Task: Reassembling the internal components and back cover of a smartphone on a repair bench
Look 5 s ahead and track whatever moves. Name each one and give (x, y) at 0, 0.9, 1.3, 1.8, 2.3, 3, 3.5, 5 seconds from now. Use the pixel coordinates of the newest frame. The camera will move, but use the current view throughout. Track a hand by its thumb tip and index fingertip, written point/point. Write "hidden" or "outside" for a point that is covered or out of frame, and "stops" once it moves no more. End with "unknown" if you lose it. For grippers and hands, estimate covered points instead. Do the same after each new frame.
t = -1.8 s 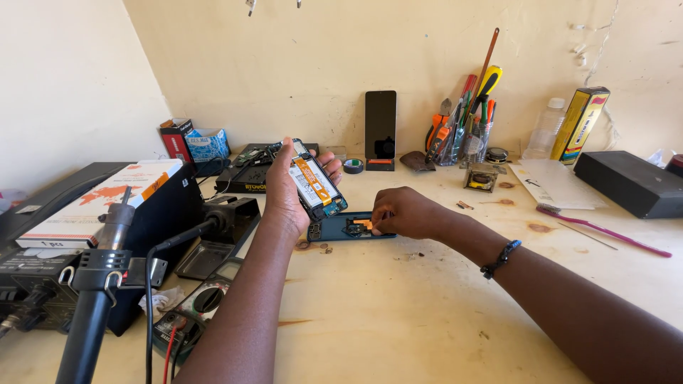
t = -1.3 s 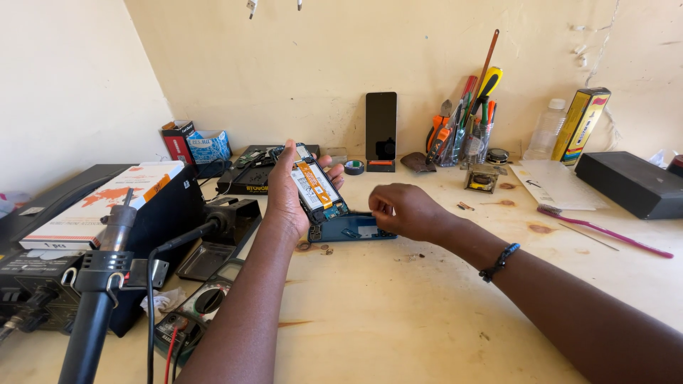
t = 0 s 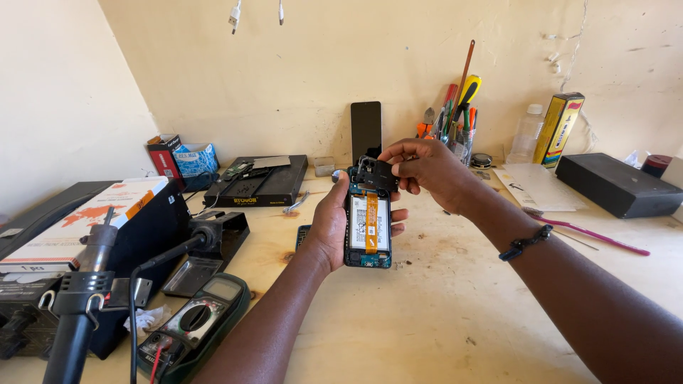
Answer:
opened smartphone with exposed battery: (369, 219) (372, 221) (376, 213) (420, 187) (414, 196) (414, 199) (416, 196) (415, 193)
black motherboard cover with camera cutouts: (377, 174) (374, 183) (375, 173) (422, 150) (412, 165) (409, 164) (411, 163) (409, 156)
left hand: (347, 173)/(391, 181) (360, 172)/(394, 182) (372, 170)/(386, 171) (422, 151)/(422, 141) (406, 151)/(410, 145) (398, 149)/(406, 148) (426, 157)/(417, 147) (389, 142)/(406, 142)
right hand: (397, 171)/(382, 159) (390, 175)/(375, 167) (390, 168)/(383, 158) (436, 145)/(436, 143) (423, 161)/(426, 157) (420, 168)/(422, 162) (426, 152)/(424, 150) (429, 156)/(426, 152)

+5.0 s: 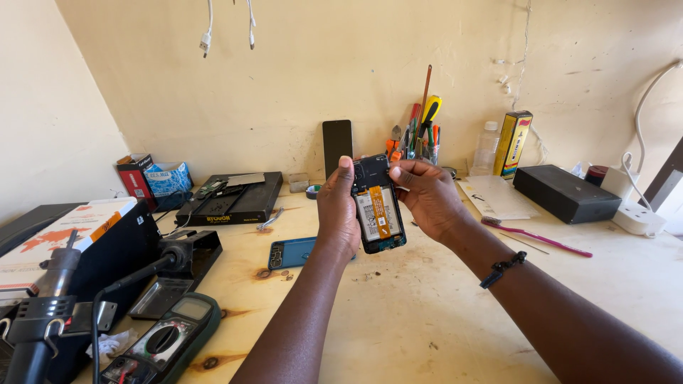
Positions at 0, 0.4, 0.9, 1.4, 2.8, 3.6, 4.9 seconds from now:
opened smartphone with exposed battery: (377, 206) (374, 210) (374, 200) (380, 201) (362, 199) (364, 202) (390, 178)
black motherboard cover with camera cutouts: (370, 172) (366, 174) (371, 171) (378, 176) (351, 182) (359, 178) (396, 163)
left hand: (350, 159)/(367, 158) (347, 160)/(364, 160) (353, 156)/(368, 151) (374, 166)/(371, 156) (339, 170)/(338, 171) (365, 169)/(358, 163) (380, 171)/(380, 162)
right hand: (389, 171)/(386, 167) (382, 172)/(379, 175) (385, 162)/(381, 159) (382, 170)/(382, 163) (363, 187)/(358, 176) (371, 189)/(367, 174) (391, 175)/(390, 160)

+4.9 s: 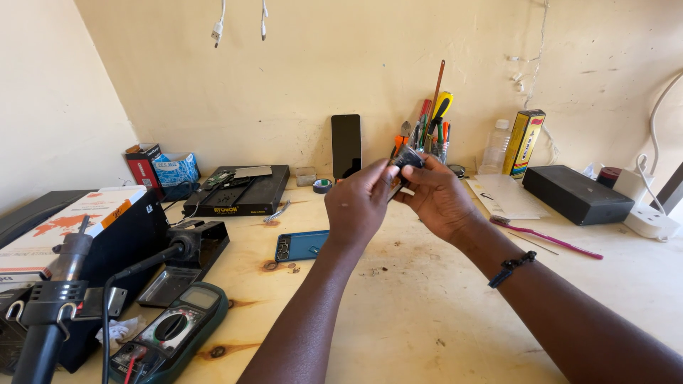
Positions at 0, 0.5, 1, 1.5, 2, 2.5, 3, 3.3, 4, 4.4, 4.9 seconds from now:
opened smartphone with exposed battery: (401, 174) (395, 201) (392, 200) (368, 193) (371, 190) (308, 190) (255, 188) (255, 191) (260, 194) stops
black motherboard cover with camera cutouts: (408, 159) (398, 164) (397, 164) (362, 160) (365, 156) (292, 160) (231, 159) (229, 163) (235, 165) stops
left hand: (392, 167)/(391, 158) (374, 167)/(383, 172) (382, 170)/(384, 170) (352, 169)/(353, 168) (354, 165)/(352, 163) (295, 159)/(317, 161) (239, 156)/(259, 157) (241, 161)/(259, 161) (250, 164)/(267, 164) stops
right hand: (402, 171)/(401, 156) (398, 175)/(394, 167) (396, 174)/(392, 166) (383, 204)/(375, 179) (387, 197)/(378, 175) (331, 187)/(326, 178) (289, 237)/(279, 241) (292, 239)/(280, 240) (298, 245)/(292, 246) stops

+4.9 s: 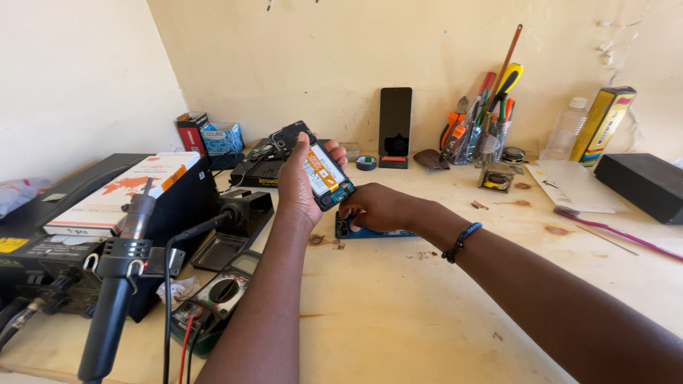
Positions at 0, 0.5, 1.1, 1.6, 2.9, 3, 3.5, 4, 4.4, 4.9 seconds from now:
opened smartphone with exposed battery: (317, 167) (400, 168) (519, 167) (610, 150) (556, 217) (551, 225) (523, 233) stops
black motherboard cover with camera cutouts: (292, 138) (346, 156) (423, 165) (575, 141) (479, 223) (481, 230) stops
translucent bubble wrap sleeve: (576, 187) (576, 187) (576, 187) (576, 187) (506, 243) (509, 249) (513, 255) stops
left hand: (306, 137)/(321, 137) (355, 161)/(373, 161) (461, 184)/(454, 178) (427, 175)/(421, 173) (388, 188)/(393, 190) (384, 185)/(388, 186) (337, 199)/(340, 202) (336, 221)/(338, 218) (337, 202)/(334, 207) (338, 196)/(335, 205)
right hand: (351, 223)/(340, 218) (371, 216)/(379, 162) (439, 221)/(448, 179) (564, 176)/(600, 175) (533, 252)/(516, 216) (535, 263)/(517, 219) (456, 215)/(454, 208) (354, 231)/(347, 232) (348, 232)/(345, 231) (343, 233)/(336, 232)

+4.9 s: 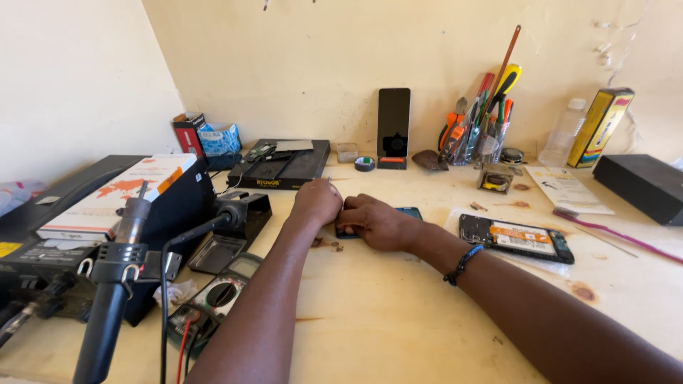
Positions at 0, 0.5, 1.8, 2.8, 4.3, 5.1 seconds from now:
opened smartphone with exposed battery: (515, 238) (515, 238) (515, 238) (515, 238) (515, 238) (572, 237)
blue phone back cover: (357, 228) (394, 212) (420, 208) (400, 159) (377, 196) (347, 200)
small black speaker cover: (350, 218) (356, 214) hidden (379, 237) (513, 170) (535, 214)
small SIM card tray: hidden (390, 222) (415, 228) stops
left hand: (335, 193)/(332, 202) (347, 196)/(352, 204) (376, 186)/(377, 199) (360, 179)/(363, 180) (340, 197)/(328, 205) (357, 192)/(354, 203)
right hand: (341, 230)/(333, 230) (398, 190)/(397, 189) (459, 188)/(448, 185) (441, 153)/(448, 137) (517, 190)/(512, 167) (506, 247)/(503, 206)

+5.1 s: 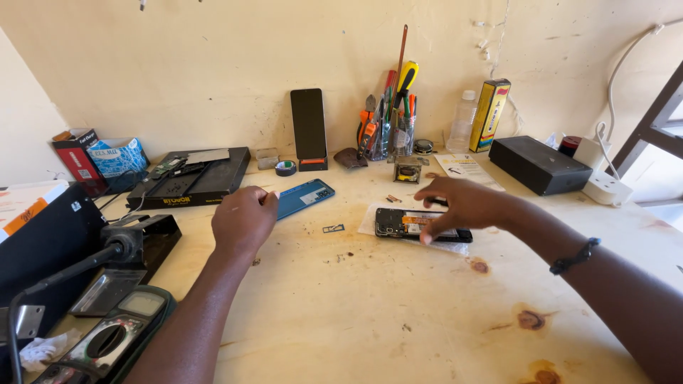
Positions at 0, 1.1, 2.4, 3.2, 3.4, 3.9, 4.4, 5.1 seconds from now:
opened smartphone with exposed battery: (422, 225) (341, 183) (288, 191) (292, 191) (292, 191) (294, 190) (309, 189) (400, 161)
black motherboard cover with camera cutouts: (390, 222) (315, 161) (256, 170) (260, 167) (261, 168) (262, 166) (292, 170) (393, 178)
small black speaker cover: (438, 201) hidden (349, 203) (336, 208) (337, 209) (334, 209) (338, 201) (414, 142)
left hand: (272, 199)/(271, 210) (338, 150)/(358, 162) (270, 154)/(298, 154) (275, 153)/(305, 152) (277, 153)/(307, 154) (279, 154)/(308, 156) (287, 159)/(324, 166) (364, 143)/(378, 164)
right hand: (416, 235)/(414, 196) (325, 198)/(343, 173) (352, 203)/(355, 182) (339, 207)/(346, 183) (338, 208)/(347, 183) (335, 211)/(350, 189) (342, 197)/(336, 184) (430, 146)/(418, 139)

